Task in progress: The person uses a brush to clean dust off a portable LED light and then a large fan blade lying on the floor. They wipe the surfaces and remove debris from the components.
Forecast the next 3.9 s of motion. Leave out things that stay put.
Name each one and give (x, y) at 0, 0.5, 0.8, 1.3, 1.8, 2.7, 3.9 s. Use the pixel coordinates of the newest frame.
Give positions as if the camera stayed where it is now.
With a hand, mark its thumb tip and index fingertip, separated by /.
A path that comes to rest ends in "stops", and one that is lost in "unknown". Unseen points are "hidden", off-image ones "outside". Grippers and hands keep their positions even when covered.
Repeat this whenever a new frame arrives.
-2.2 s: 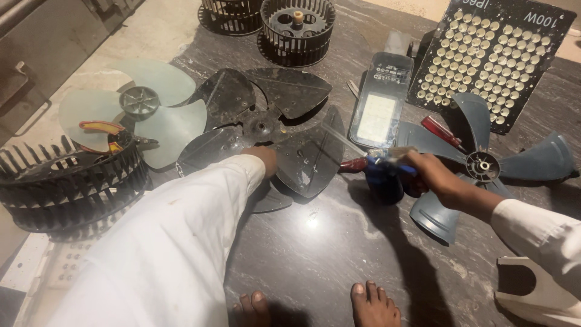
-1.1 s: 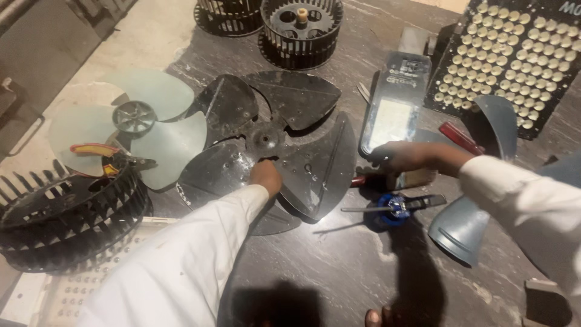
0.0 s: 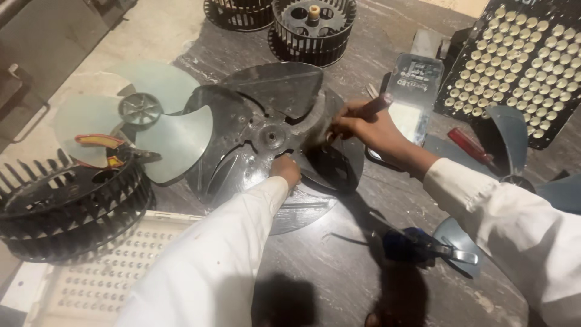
red-handled paintbrush: (345, 121) (360, 141) (377, 138) (386, 139) (376, 156) (375, 163) (374, 174)
left hand: (293, 161)/(297, 169) (285, 164)/(286, 167) (283, 166)/(284, 166) (280, 165)/(280, 169) (280, 164)/(277, 172) (279, 162)/(279, 171) (275, 162)/(272, 160)
right hand: (341, 122)/(338, 127) (353, 143)/(347, 147) (379, 134)/(371, 133) (390, 143)/(380, 136) (379, 158)/(368, 150) (381, 168)/(368, 162) (368, 181)/(358, 179)

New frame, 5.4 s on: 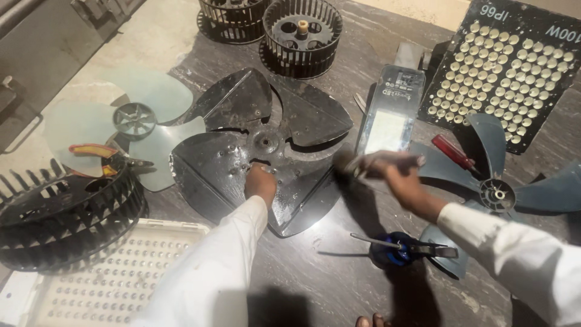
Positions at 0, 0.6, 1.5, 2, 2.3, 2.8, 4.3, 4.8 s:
red-handled paintbrush: (377, 163) (346, 199) (338, 202) (340, 187) (343, 193) (331, 195) (341, 161) (362, 153)
left hand: (266, 173)/(266, 167) (264, 172)/(261, 172) (263, 167)/(263, 171) (268, 172)/(271, 172) (269, 172)/(271, 173) (270, 173)/(273, 179) (277, 163)/(284, 163) (266, 166)/(270, 167)
right hand: (372, 160)/(361, 166) (347, 202)/(338, 205) (340, 208)/(333, 210) (348, 189)/(337, 191) (343, 192)/(337, 191) (338, 194)/(333, 193) (345, 160)/(339, 161) (356, 137)/(352, 155)

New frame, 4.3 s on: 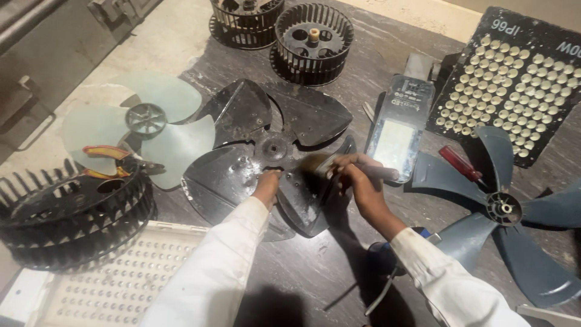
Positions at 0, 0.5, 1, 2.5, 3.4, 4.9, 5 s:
red-handled paintbrush: (347, 168) (368, 160) (382, 174) (380, 172) (372, 182) (353, 192) (350, 205)
left hand: (283, 167)/(290, 167) (272, 169)/(276, 170) (267, 173)/(272, 177) (269, 173)/(273, 178) (270, 172)/(276, 177) (268, 166)/(272, 170) (268, 165)/(272, 168)
right hand: (352, 168)/(345, 168) (363, 145)/(358, 163) (375, 163)/(365, 178) (372, 162)/(366, 179) (369, 164)/(368, 183) (345, 187)/(335, 191) (344, 199)/(340, 211)

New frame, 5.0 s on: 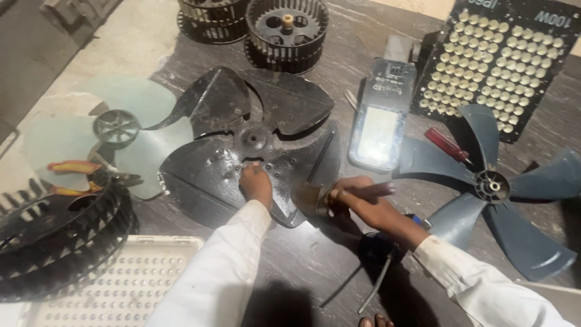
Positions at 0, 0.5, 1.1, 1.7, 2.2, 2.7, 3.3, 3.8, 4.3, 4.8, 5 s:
red-handled paintbrush: (340, 196) (352, 178) (360, 188) (376, 175) (375, 176) (368, 168) (353, 192) (349, 204) (348, 214) (349, 192) (354, 174)
right hand: (334, 191)/(331, 203) (349, 172)/(345, 185) (352, 172)/(350, 186) (367, 165)/(359, 174) (376, 168)/(369, 175) (367, 161)/(360, 171) (342, 186)/(345, 202) (331, 201)/(335, 217) (334, 209)/(332, 221) (341, 182)/(333, 196) (347, 165)/(334, 178)

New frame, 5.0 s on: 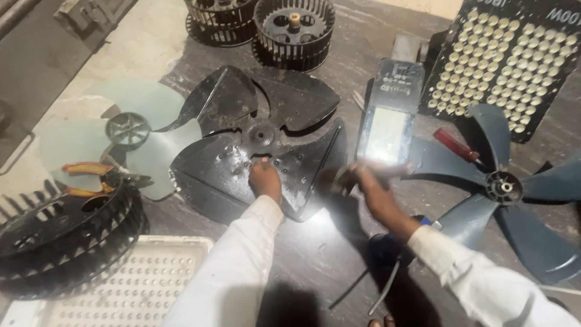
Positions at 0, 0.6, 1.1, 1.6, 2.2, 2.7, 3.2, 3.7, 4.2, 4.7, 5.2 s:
black metal fan blade: (262, 135) (262, 135) (261, 136) (254, 148) stops
red-handled paintbrush: (361, 175) (353, 186) (374, 181) (365, 168) (366, 161) (366, 165) (370, 150) (348, 155) (357, 151) (364, 144) (363, 141)
left hand: (264, 158)/(267, 161) (265, 161)/(273, 167) (267, 159)/(274, 162) (282, 163)/(266, 156) (268, 151)/(277, 135) (281, 191)/(284, 144) (296, 196)/(283, 138) (291, 190)/(283, 137) (296, 192)/(284, 138) (301, 182)/(279, 133) (307, 183)/(279, 131)
right hand: (355, 166)/(342, 179) (346, 177)/(337, 190) (366, 165)/(359, 181) (358, 156)/(350, 168) (355, 153)/(354, 165) (361, 153)/(354, 164) (358, 146)/(353, 160) (343, 153)/(343, 162) (351, 141)/(346, 147) (349, 133)/(352, 147) (352, 147)/(355, 146)

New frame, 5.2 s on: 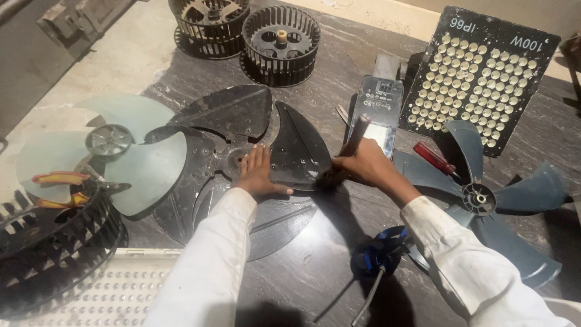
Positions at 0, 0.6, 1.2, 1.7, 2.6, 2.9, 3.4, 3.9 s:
red-handled paintbrush: (347, 153) (345, 151) (348, 144) (353, 145) (315, 136) (327, 145) (342, 152) (330, 154)
left hand: (293, 194)/(265, 143) (293, 195)/(264, 145) (294, 194)/(264, 144) (289, 190)/(264, 141) (285, 191)/(266, 146) (278, 185)/(269, 141) (277, 183)/(267, 141) (263, 176)/(243, 138)
right hand: (337, 159)/(339, 158) (343, 148)/(346, 147) (345, 145)/(360, 143) (341, 149)/(349, 150) (309, 136)/(319, 135) (311, 150)/(319, 148) (365, 171)/(348, 152) (412, 246)/(395, 229)

